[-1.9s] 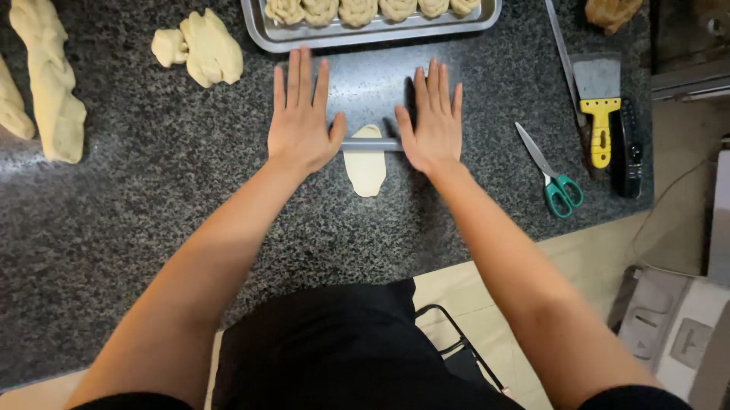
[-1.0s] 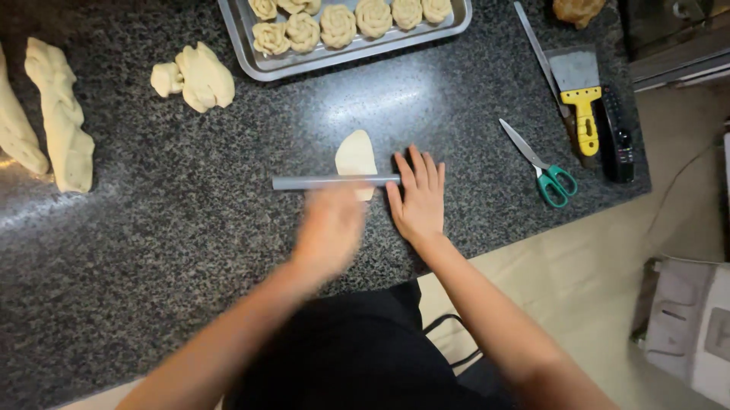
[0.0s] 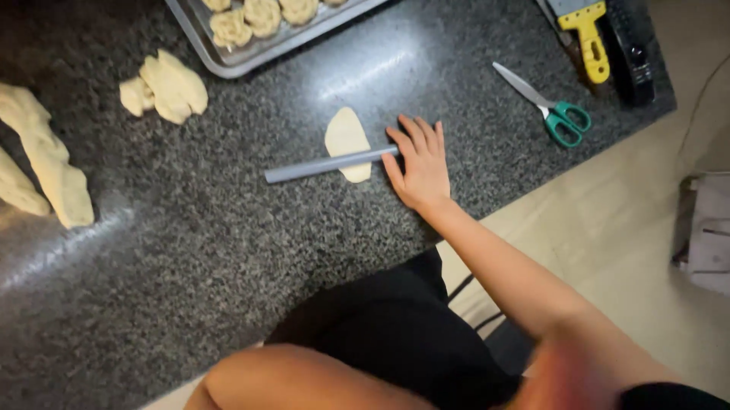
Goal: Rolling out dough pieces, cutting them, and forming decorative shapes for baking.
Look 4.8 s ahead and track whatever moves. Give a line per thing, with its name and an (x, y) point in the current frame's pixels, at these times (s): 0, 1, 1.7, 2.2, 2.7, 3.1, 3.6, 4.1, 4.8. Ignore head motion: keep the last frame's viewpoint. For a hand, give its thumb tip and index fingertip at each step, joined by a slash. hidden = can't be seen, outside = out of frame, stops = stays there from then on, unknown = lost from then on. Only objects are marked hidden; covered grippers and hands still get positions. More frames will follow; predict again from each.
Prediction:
gray rolling pin: (342, 163) (339, 165) (344, 163) (342, 165) (342, 165) (342, 165) (342, 165) (342, 165) (354, 173)
left hand: (386, 1)/outside (354, 154)/(387, 135) unknown
right hand: (385, 155)/(392, 130) (382, 157)/(389, 130) (385, 159)/(392, 132) (473, 146)/(493, 123) (509, 112)/(543, 83) (503, 124)/(531, 99) (503, 129)/(529, 103) (499, 120)/(527, 92) (509, 133)/(529, 112)

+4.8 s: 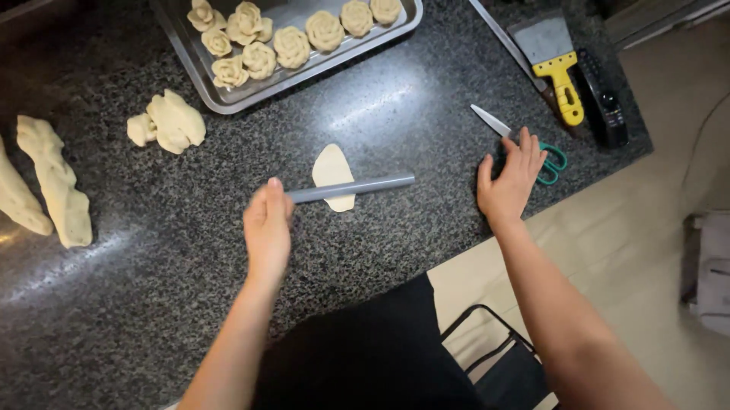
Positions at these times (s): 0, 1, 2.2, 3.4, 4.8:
gray rolling pin: (340, 190) (347, 176) (341, 151) (353, 219) (348, 188)
small dough piece: (334, 178) (336, 161) (336, 160) (339, 180) (337, 165)
left hand: (276, 182)/(282, 205) (314, 177)/(280, 146) (299, 130)/(259, 97) (317, 259)/(299, 230) (306, 194)/(282, 166)
right hand: (489, 156)/(506, 137) (371, 155)/(376, 122) (355, 108)/(362, 83) (389, 244)/(395, 211) (377, 183)/(386, 146)

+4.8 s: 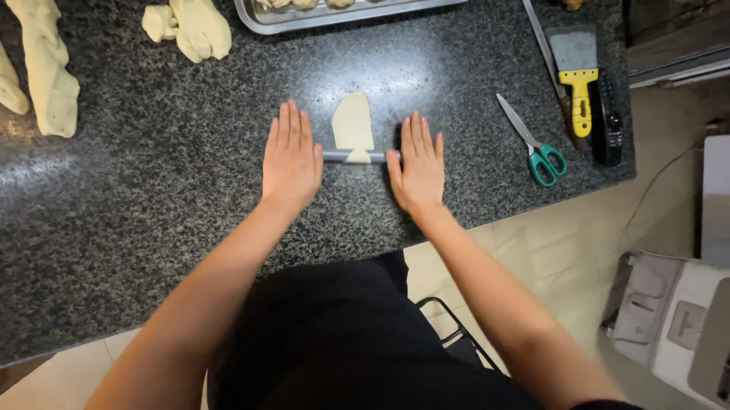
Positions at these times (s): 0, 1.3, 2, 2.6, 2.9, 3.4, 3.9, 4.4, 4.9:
gray rolling pin: (352, 156) (350, 155) (348, 115) (354, 135) (354, 146) (354, 168) (357, 141) (353, 108) (357, 147)
left hand: (319, 147)/(301, 113) (316, 151)/(290, 118) (320, 84)/(290, 26) (321, 112)/(303, 60) (324, 131)/(304, 87) (327, 173)/(304, 133) (326, 123)/(303, 79) (329, 71)/(296, 16) (336, 144)/(315, 105)
right hand: (391, 153)/(408, 120) (398, 155)/(403, 131) (383, 74)/(407, 39) (384, 105)/(411, 71) (387, 128)/(411, 96) (390, 169)/(415, 136) (391, 119)/(405, 86) (388, 63)/(411, 27) (399, 137)/(408, 106)

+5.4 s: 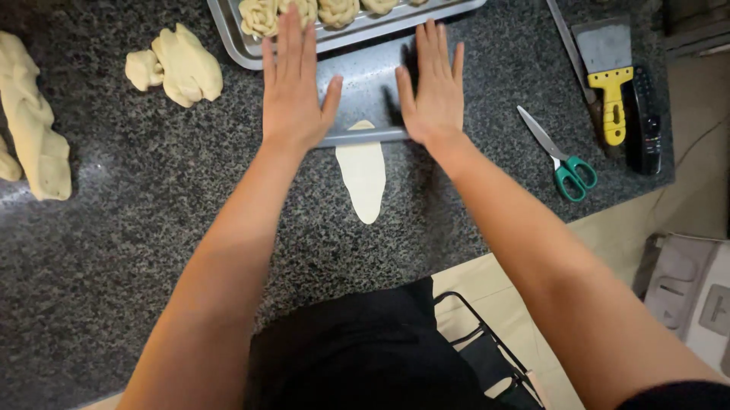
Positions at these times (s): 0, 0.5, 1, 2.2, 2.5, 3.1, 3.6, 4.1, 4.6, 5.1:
gray rolling pin: (363, 137) (366, 145) (374, 197) (362, 136) (360, 118) (372, 150) (387, 222) (365, 240) (496, 169) (528, 155)
small dough piece: (363, 171) (364, 175) (366, 193) (360, 178) (356, 172) (367, 180) (366, 199) (366, 199) (366, 199) (374, 186)
left hand: (338, 79)/(308, 24) (333, 92)/(297, 44) (343, 198)/(311, 156) (330, 85)/(273, 23) (328, 60)/outside (339, 130)/(296, 73) (330, 245)/(324, 204) (321, 237)/(316, 205) (343, 190)/(344, 169) (361, 150)/(372, 117)
right hand: (400, 71)/(423, 25) (403, 96)/(423, 58) (403, 199)/(434, 157) (388, 85)/(417, 32) (392, 48)/(411, 3) (402, 128)/(443, 81) (425, 234)/(431, 218) (395, 278)/(405, 253) (487, 218)/(502, 210) (437, 212)/(458, 187)

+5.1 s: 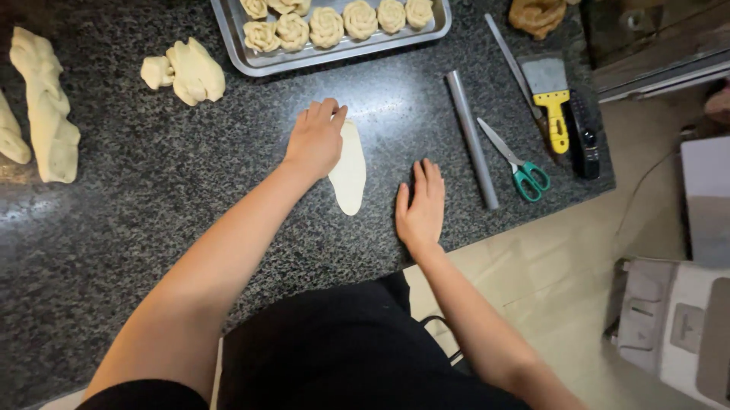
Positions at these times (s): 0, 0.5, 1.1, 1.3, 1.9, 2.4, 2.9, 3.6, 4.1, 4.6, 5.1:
small dough piece: (348, 167) (349, 166) (345, 167) (347, 171) (346, 176) (344, 177) (347, 179) (346, 183) (348, 185) (344, 168) (346, 169)
left hand: (336, 136)/(343, 109) (336, 143)/(339, 110) (341, 159)/(337, 126) (342, 160)/(335, 129) (343, 175)/(336, 144) (340, 171)/(339, 140) (346, 173)/(342, 142) (343, 180)/(341, 149) (347, 187)/(342, 154) (349, 195)/(345, 165) (350, 203)/(347, 171)
right hand: (402, 187)/(418, 164) (388, 159)/(390, 125) (352, 161)/(348, 125) (355, 160)/(348, 127) (353, 172)/(347, 141) (352, 174)/(346, 144) (357, 173)/(350, 141) (353, 182)/(349, 150) (356, 189)/(351, 156) (360, 193)/(353, 166) (363, 202)/(356, 172)

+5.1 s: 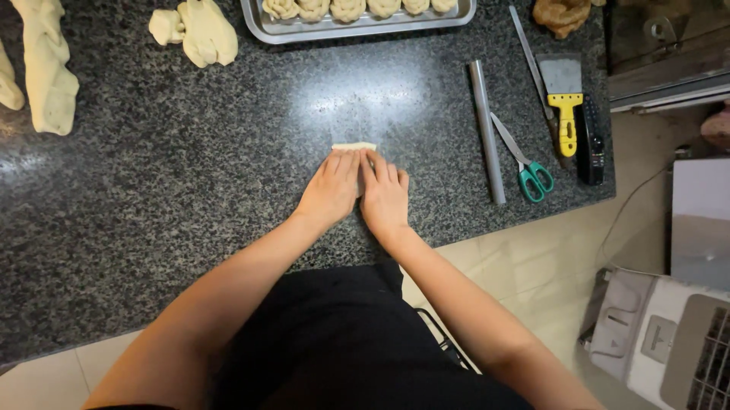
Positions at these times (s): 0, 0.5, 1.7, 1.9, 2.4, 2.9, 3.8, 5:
small dough piece: (355, 149) (352, 150) (354, 168) (351, 170) (350, 173) (349, 183) (337, 211) (348, 191)
left hand: (355, 185)/(356, 151) (352, 190)/(354, 155) (349, 197)/(352, 167) (345, 208)/(349, 176) (341, 210)/(346, 179) (337, 221)/(344, 188) (260, 124)/(244, 94) (326, 197)/(341, 183)
right hand: (368, 185)/(365, 153) (361, 185)/(361, 155) (361, 195)/(358, 169) (358, 203)/(354, 177) (360, 210)/(353, 180) (359, 220)/(353, 191) (325, 210)/(334, 177) (357, 200)/(354, 187)

